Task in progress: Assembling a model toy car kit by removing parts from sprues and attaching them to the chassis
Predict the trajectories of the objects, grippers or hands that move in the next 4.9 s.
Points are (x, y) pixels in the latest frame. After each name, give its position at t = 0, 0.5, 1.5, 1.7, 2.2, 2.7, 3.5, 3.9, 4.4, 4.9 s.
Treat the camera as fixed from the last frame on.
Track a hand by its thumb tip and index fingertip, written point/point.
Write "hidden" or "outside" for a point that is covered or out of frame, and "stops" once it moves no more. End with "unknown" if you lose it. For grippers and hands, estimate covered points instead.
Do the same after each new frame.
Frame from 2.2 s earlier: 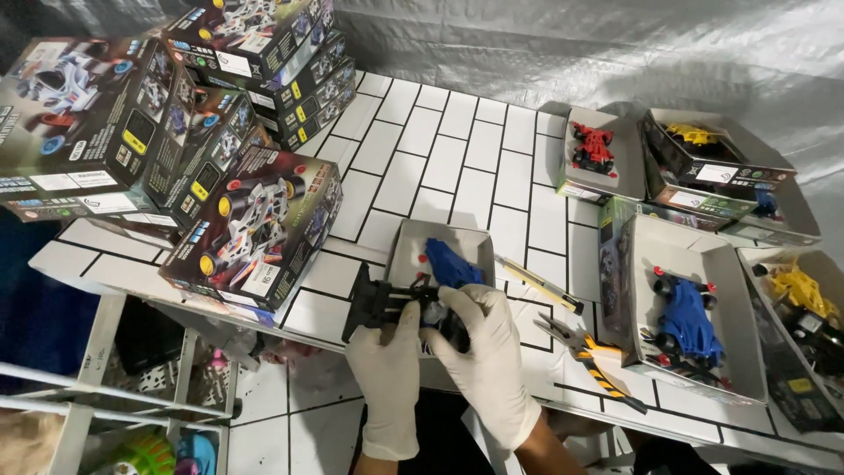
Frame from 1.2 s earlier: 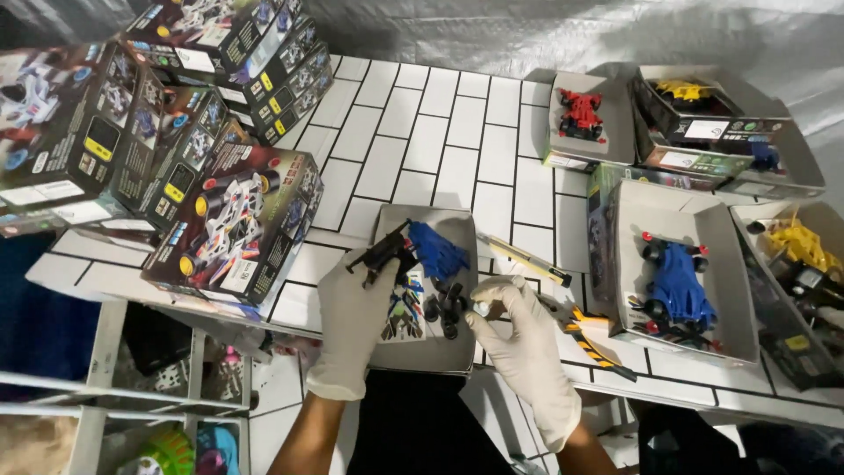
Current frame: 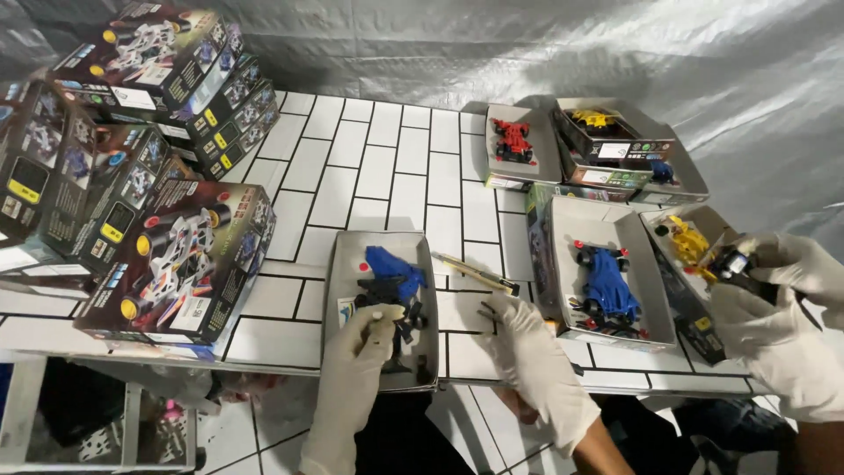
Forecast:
black toy car chassis: (388, 301) (388, 301) (388, 301) (388, 301) (388, 301) (388, 301) (388, 301) (388, 301) (388, 301) (396, 329)
small toy car motor: (380, 317) (374, 319) (395, 328) (399, 331) (389, 333) (381, 348) hidden hidden hidden hidden
yellow and black pliers: (498, 319) (517, 317) (456, 348) (457, 353) (462, 344) (460, 344) (435, 374) (501, 322) (496, 321) (508, 314)
left hand: (389, 318)/(406, 314) (384, 327)/(396, 293) (412, 325)/(417, 330) (412, 332)/(418, 330) (398, 333)/(411, 317) (394, 350)/(406, 321) (384, 327)/(405, 320) (366, 258)/(369, 246) (400, 310)/(373, 293) (405, 296)/(402, 272)
right hand: (488, 335)/(483, 304) (518, 395)/(527, 304) (442, 365)/(476, 366) (440, 370)/(476, 377) (458, 361)/(469, 370) (454, 367)/(466, 357) (419, 387)/(445, 385) (499, 346)/(510, 326) (490, 344)/(510, 320) (403, 310)/(397, 252)

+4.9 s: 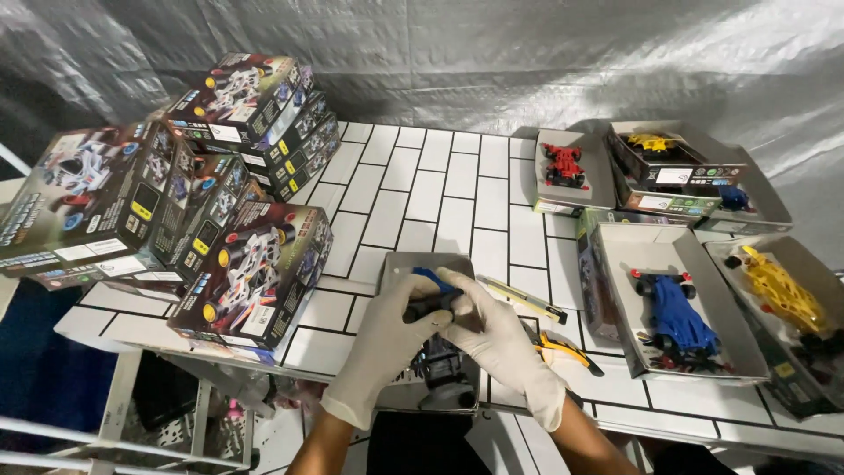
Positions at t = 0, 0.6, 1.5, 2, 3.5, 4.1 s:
black toy car chassis: (435, 346) (422, 328) (424, 334) (419, 340) stops
left hand: (445, 315)/(443, 291) (419, 311)/(425, 280) (421, 329)/(429, 316) (415, 331)/(419, 336) (413, 328)/(408, 293) (417, 328)/(418, 296)
right hand: (443, 329)/(440, 272) (431, 304)/(416, 277) (430, 324)/(408, 309) (429, 317)/(413, 311) (437, 308)/(409, 287) (422, 312)/(432, 317)

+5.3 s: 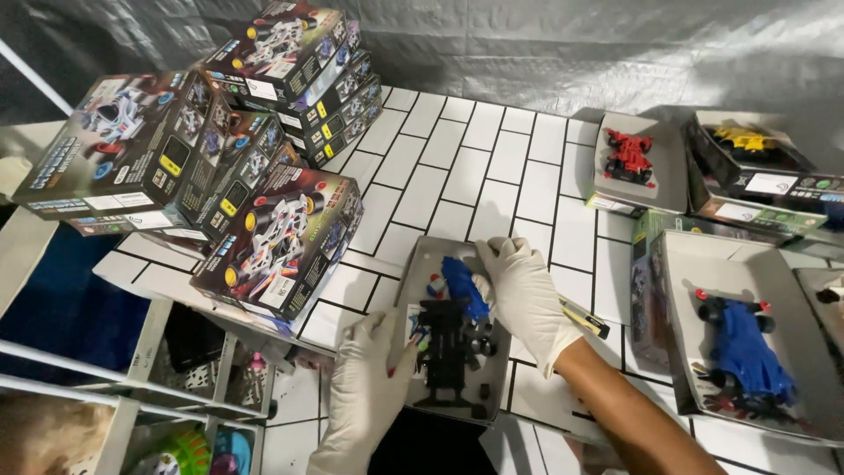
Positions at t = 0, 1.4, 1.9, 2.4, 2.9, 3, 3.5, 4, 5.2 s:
black toy car chassis: (446, 350) (436, 306) (405, 355) (400, 359) (370, 380) (375, 380) hidden hidden hidden
cardboard tray with blue car parts: (451, 330) (451, 289) (420, 341) (414, 339) (387, 363) (389, 359) (399, 407) (400, 407) hidden
printed car kit box lid: hidden hidden (459, 258) (445, 214) (398, 228) (375, 255) (384, 335) (382, 336) (400, 336)
left hand: (416, 346)/(392, 311) (384, 345)/(374, 296) (370, 300)/(370, 284) (368, 377)/(367, 363) (300, 394)/(301, 381) (303, 390)/(306, 380) (311, 402)/(347, 361) (351, 408)/(334, 367) (362, 423)/(344, 375)
right hand: (481, 271)/(481, 241) (487, 167)/(492, 181) (473, 243)/(474, 233) (494, 169)/(494, 164) (445, 207)/(450, 185) (423, 284)/(421, 232) (423, 439)/(416, 368) (441, 423)/(435, 394) (456, 424)/(479, 371)

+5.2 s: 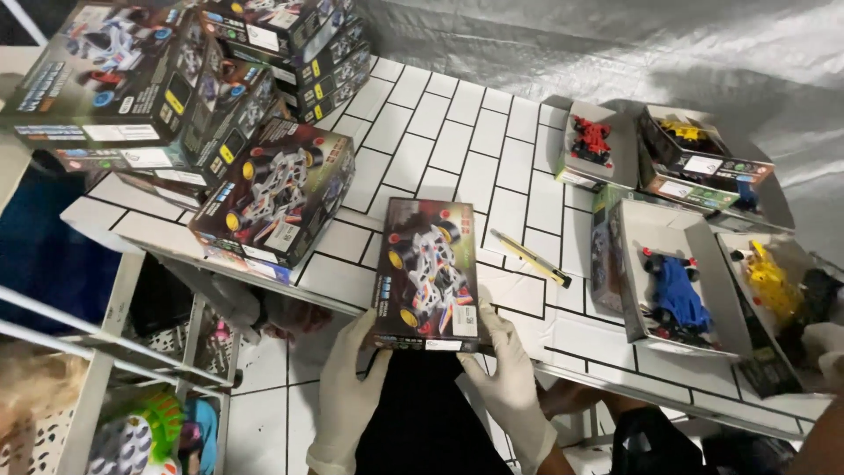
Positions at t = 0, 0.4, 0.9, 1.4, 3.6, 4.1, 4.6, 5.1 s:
printed car kit box lid: (430, 270) (426, 265) (427, 259) (426, 258) (296, 163) stops
red toy car: (592, 140) (592, 140) (592, 140) (592, 140) (592, 140) (591, 126) (482, 165) (455, 239)
cardboard tray of red car kit: (600, 149) (600, 149) (600, 149) (600, 149) (600, 149) (594, 135) (492, 180) (474, 249)
left hand: (387, 351)/(372, 309) (385, 354)/(377, 319) (444, 348)/(454, 293) (460, 335)/(474, 301) unknown
right hand: (462, 356)/(484, 310) (466, 335)/(474, 316) (469, 337)/(481, 309) (471, 335)/(474, 324) (537, 258)/(527, 231) (556, 176)/(560, 168) (452, 244)/(443, 227) (451, 317)/(444, 309)

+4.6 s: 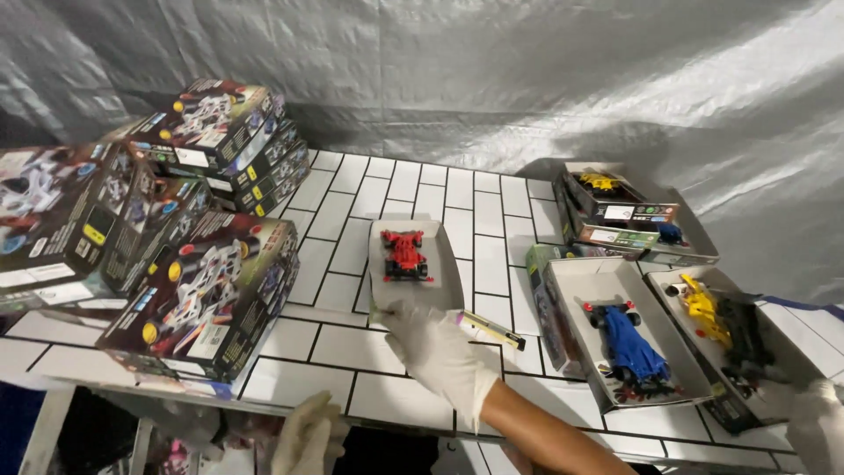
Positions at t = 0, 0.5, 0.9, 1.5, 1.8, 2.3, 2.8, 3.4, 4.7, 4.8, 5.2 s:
red toy car: (405, 255) (384, 336) (381, 331) (366, 323) (363, 313) (361, 310) (360, 305) (399, 335) (421, 347) stops
cardboard tray of red car kit: (413, 270) (393, 352) (413, 360) stops
left hand: (322, 419)/(328, 397) (347, 420)/(339, 390) (330, 424)/(327, 407) (368, 334)/(357, 317) (370, 326)/(355, 309) (371, 328)/(352, 311) (381, 317)/(352, 302) (400, 355)/(400, 331) (413, 379)/(404, 369) stops
right hand: (389, 335)/(379, 318) (386, 423)/(382, 414) (385, 350)/(383, 334) (401, 367)/(389, 327) (411, 332)/(431, 349) (417, 346)/(415, 332) (404, 360)/(412, 349) (437, 313)/(444, 326) (434, 319)/(439, 325) (435, 321)/(440, 329) (431, 325)/(431, 323)

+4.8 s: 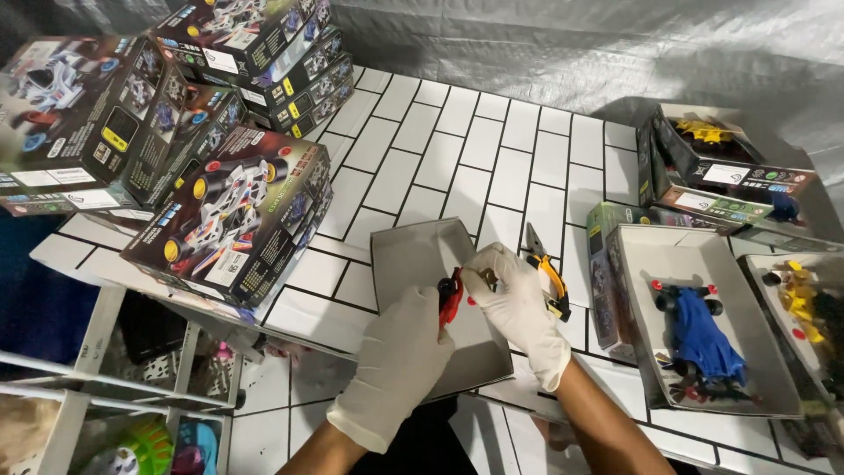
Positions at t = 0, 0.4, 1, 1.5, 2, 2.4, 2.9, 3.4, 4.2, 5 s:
red toy car: (450, 298) (449, 298) (443, 295) (391, 252) (408, 254) (398, 254) (408, 262) (411, 263) (397, 268) (346, 272)
left hand: (436, 332)/(428, 320) (436, 331)/(429, 318) (431, 328)/(424, 317) (395, 256)/(380, 256) (420, 257)/(392, 246) (406, 264)/(374, 249) (422, 277)/(396, 258) (432, 273)/(400, 256) (416, 276)/(397, 257) (367, 282)/(356, 266)
right hand: (469, 274)/(473, 283) (464, 277)/(464, 275) (472, 280)/(467, 276) (454, 281)/(457, 274) (456, 276)/(460, 272) (463, 273)/(464, 276) (448, 286)/(450, 284) (449, 286)/(447, 288) (444, 293)/(443, 279) (478, 276)/(476, 277)

